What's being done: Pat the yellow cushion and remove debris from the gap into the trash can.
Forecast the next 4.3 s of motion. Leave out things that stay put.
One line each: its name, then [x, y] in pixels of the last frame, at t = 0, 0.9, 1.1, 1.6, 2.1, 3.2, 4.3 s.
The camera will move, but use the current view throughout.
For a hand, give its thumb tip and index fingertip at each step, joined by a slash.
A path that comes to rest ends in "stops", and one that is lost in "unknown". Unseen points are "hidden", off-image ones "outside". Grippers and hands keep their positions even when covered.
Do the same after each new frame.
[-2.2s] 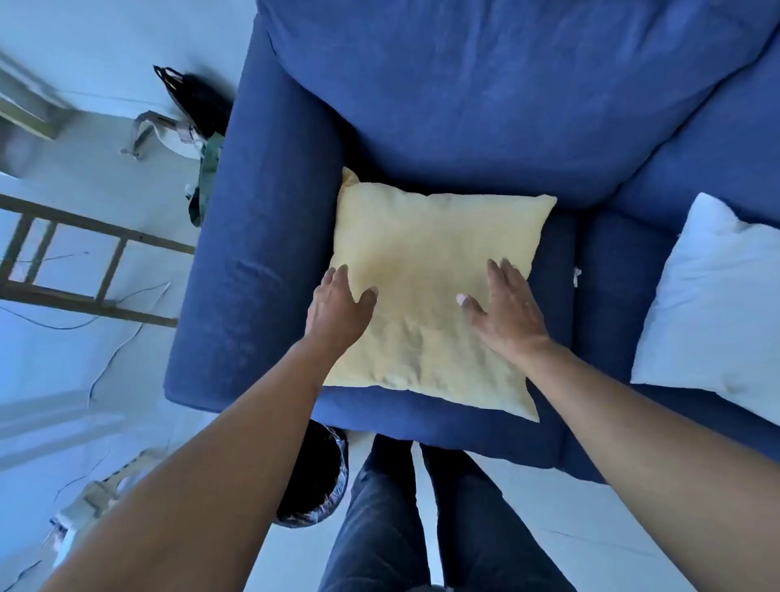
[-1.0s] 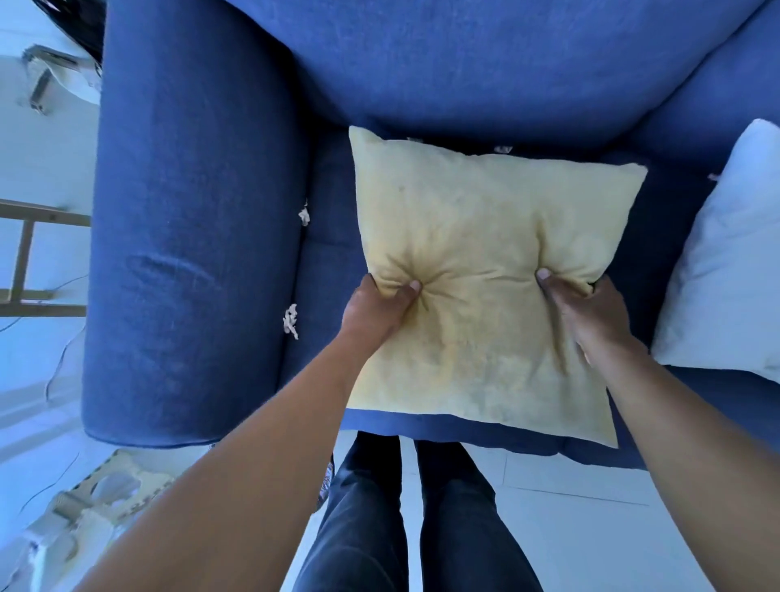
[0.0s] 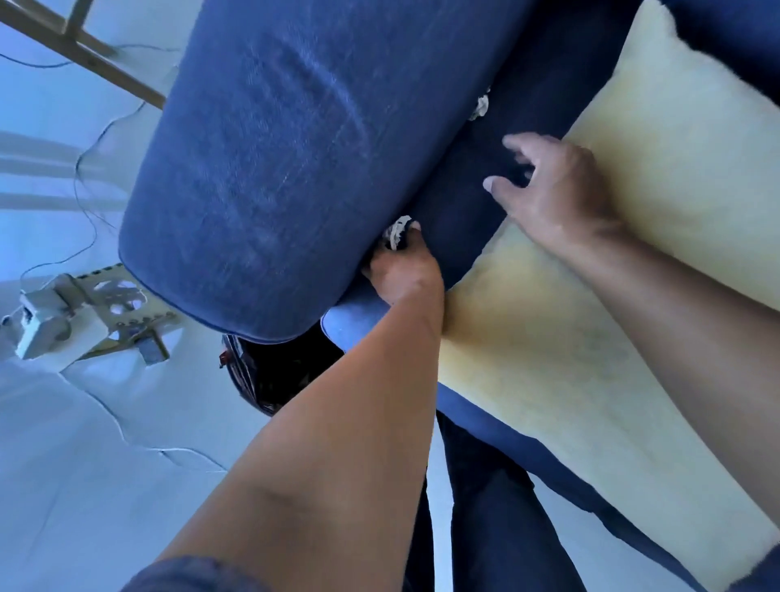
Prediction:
white paper scrap: [397, 232] [409, 220] [408, 221] [369, 326] [253, 454] hidden hidden
white paper scrap: [480, 106] [482, 112] [477, 128] [453, 236] [298, 403] hidden hidden
left hand: [408, 222]/[390, 236] [400, 227]/[395, 219] [398, 227]/[395, 219] [369, 326]/[379, 325] [254, 456]/[257, 486] [189, 504]/[179, 476] [644, 372]/[616, 285]
right hand: [488, 177]/[507, 136] [488, 119]/[485, 122] [484, 130]/[473, 132] [457, 241]/[445, 245] [294, 405]/[287, 411] [240, 470]/[227, 424] outside

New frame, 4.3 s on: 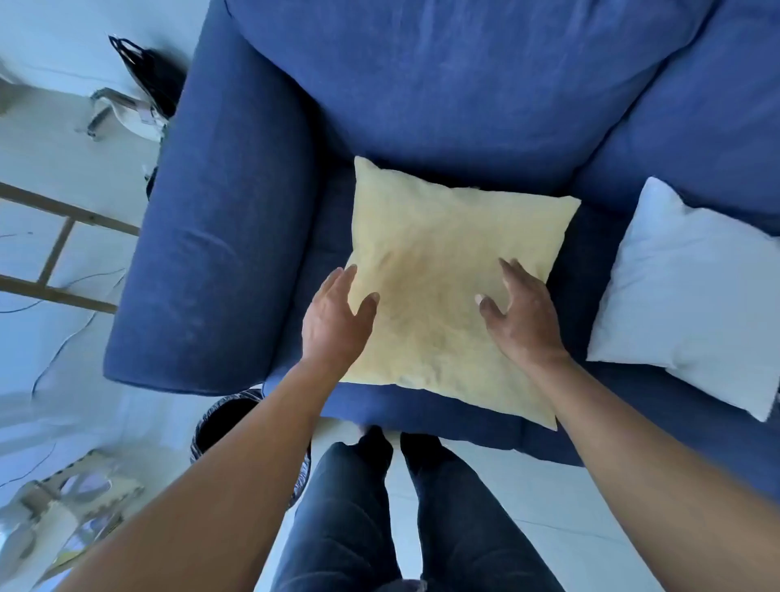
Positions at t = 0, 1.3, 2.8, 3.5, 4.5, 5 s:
yellow cushion: [448, 290] [412, 315] [413, 302] stops
white paper scrap: hidden [408, 164] [404, 181] [412, 176] [284, 368] [222, 545]
white paper scrap: hidden [471, 187] [471, 187] [468, 192] [366, 343] [252, 479]
left hand: [373, 291]/[352, 266] [358, 272]/[328, 258] [402, 180]/[400, 179] [410, 177]/[410, 187] [280, 376]/[287, 370] [218, 551]/[220, 541]
right hand: [481, 295]/[504, 261] [469, 284]/[494, 277] [463, 199]/[471, 183] [478, 194]/[474, 199] [381, 345]/[360, 329] [257, 474]/[248, 472]

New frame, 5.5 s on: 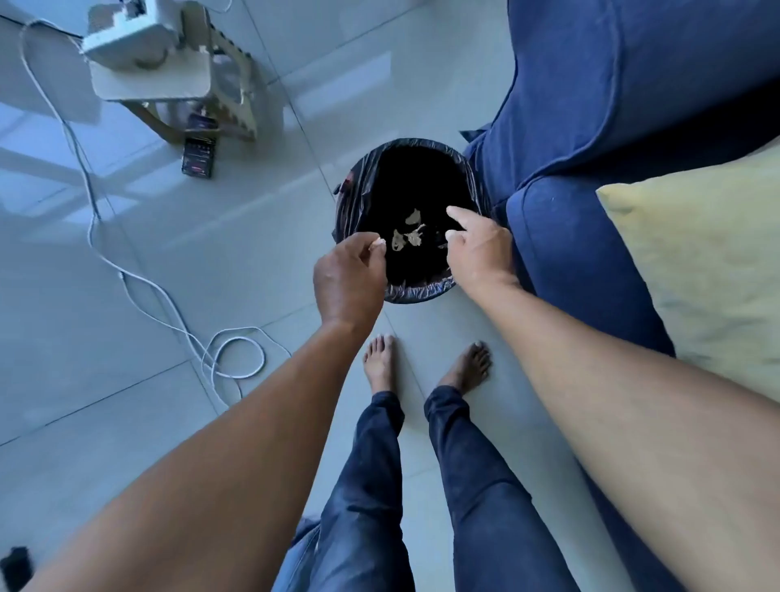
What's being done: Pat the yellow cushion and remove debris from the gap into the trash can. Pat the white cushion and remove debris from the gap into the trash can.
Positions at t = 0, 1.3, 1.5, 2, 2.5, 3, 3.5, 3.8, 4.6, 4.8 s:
white paper scrap: outside outside outside outside outside outside [774, 464] [770, 462] outside outside
left hand: [378, 244]/[382, 246] outside outside outside outside outside outside outside outside outside
right hand: [459, 236]/[453, 211] outside outside outside outside outside outside/[771, 459] [774, 476]/[769, 465] outside outside

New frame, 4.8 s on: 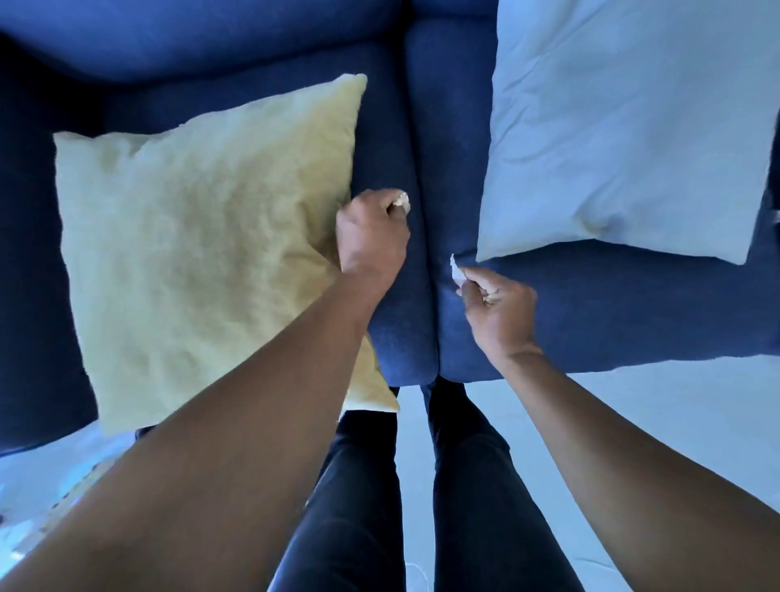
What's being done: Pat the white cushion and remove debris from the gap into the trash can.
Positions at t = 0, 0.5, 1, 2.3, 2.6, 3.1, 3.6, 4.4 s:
white paper scrap: [401, 203] [300, 292] [117, 551] hidden hidden hidden hidden hidden
white paper scrap: [458, 272] [409, 278] [190, 472] [145, 474] [174, 481] hidden hidden hidden
left hand: [389, 211]/[393, 224] [296, 302]/[304, 300] [121, 548]/[133, 538] [186, 505]/[183, 497] [171, 531]/[169, 521] outside/[56, 587] outside outside
right hand: [473, 281]/[458, 274] [431, 292]/[411, 309] [211, 481]/[242, 492] [150, 475]/[158, 469] [165, 467]/[158, 452] [51, 553]/[42, 527] outside outside

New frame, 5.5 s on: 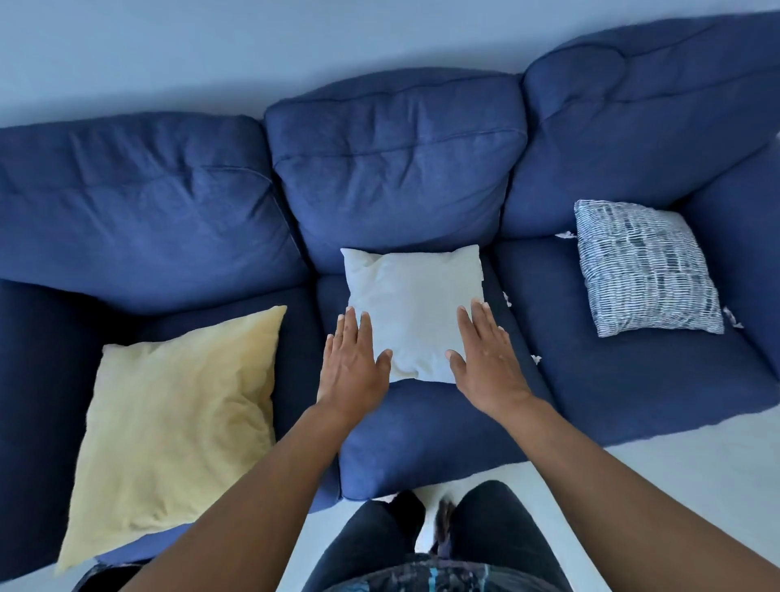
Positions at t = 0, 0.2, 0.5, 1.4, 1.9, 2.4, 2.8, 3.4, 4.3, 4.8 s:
white cushion: [417, 311] [417, 311] [417, 311] [422, 313] [431, 359] stops
white paper scrap: hidden hidden hidden hidden [390, 268] [390, 268] [389, 272] [388, 276] [384, 287] [326, 340]
white paper scrap: hidden hidden hidden hidden [440, 261] [440, 261] [440, 261] [438, 263] [427, 278] [382, 307]
left hand: [385, 345]/[360, 311] [388, 333]/[364, 304] [395, 323]/[369, 301] [402, 313]/[379, 313] [397, 358]/[366, 345] [395, 274]/[385, 277] [394, 271]/[385, 275] [385, 278]/[384, 280] [383, 291]/[380, 306] [320, 353]/[322, 377]
right hand: [453, 347]/[466, 305] [450, 333]/[460, 296] [450, 320]/[456, 287] [450, 299]/[474, 289] [467, 340]/[489, 322] [436, 289]/[438, 272] [438, 296]/[443, 282] [432, 265]/[434, 266] [435, 278]/[426, 282] [390, 305]/[387, 310]

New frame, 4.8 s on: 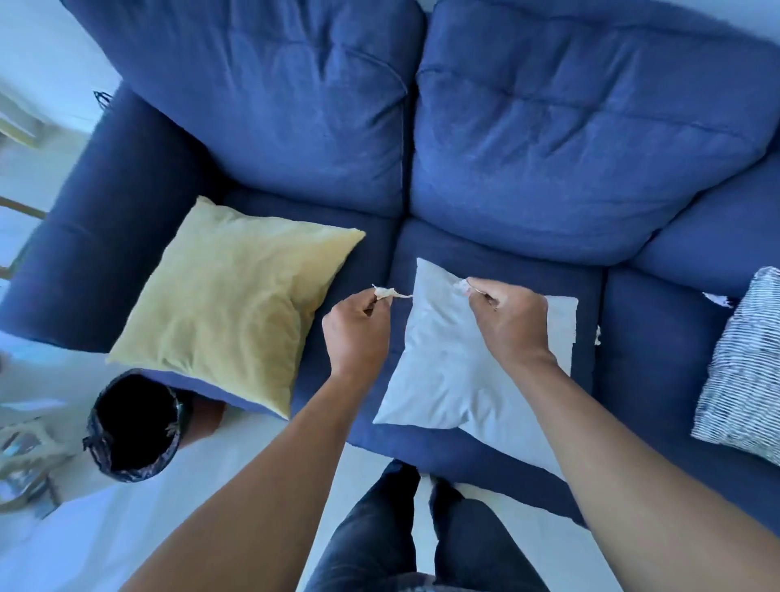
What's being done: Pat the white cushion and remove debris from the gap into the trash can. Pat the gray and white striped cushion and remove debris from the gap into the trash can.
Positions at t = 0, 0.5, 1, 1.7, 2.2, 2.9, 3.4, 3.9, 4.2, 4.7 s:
white paper scrap: [388, 293] [206, 427] [35, 533] outside [28, 473] hidden hidden hidden hidden hidden
white paper scrap: [463, 287] [276, 368] [77, 463] outside [53, 425] hidden hidden hidden hidden hidden
left hand: [376, 303]/[366, 327] [202, 435]/[211, 453] [33, 541]/[38, 563] outside [26, 478]/[34, 474] [50, 465]/[54, 462] outside outside [91, 415]/[86, 357] [425, 489]/[438, 419]
right hand: [473, 289]/[466, 292] [292, 361]/[292, 358] [92, 452]/[87, 453] outside/[2, 442] [67, 418]/[71, 418] [67, 414]/[68, 412] outside outside/[12, 351] [149, 419]/[189, 369] [495, 538]/[565, 509]

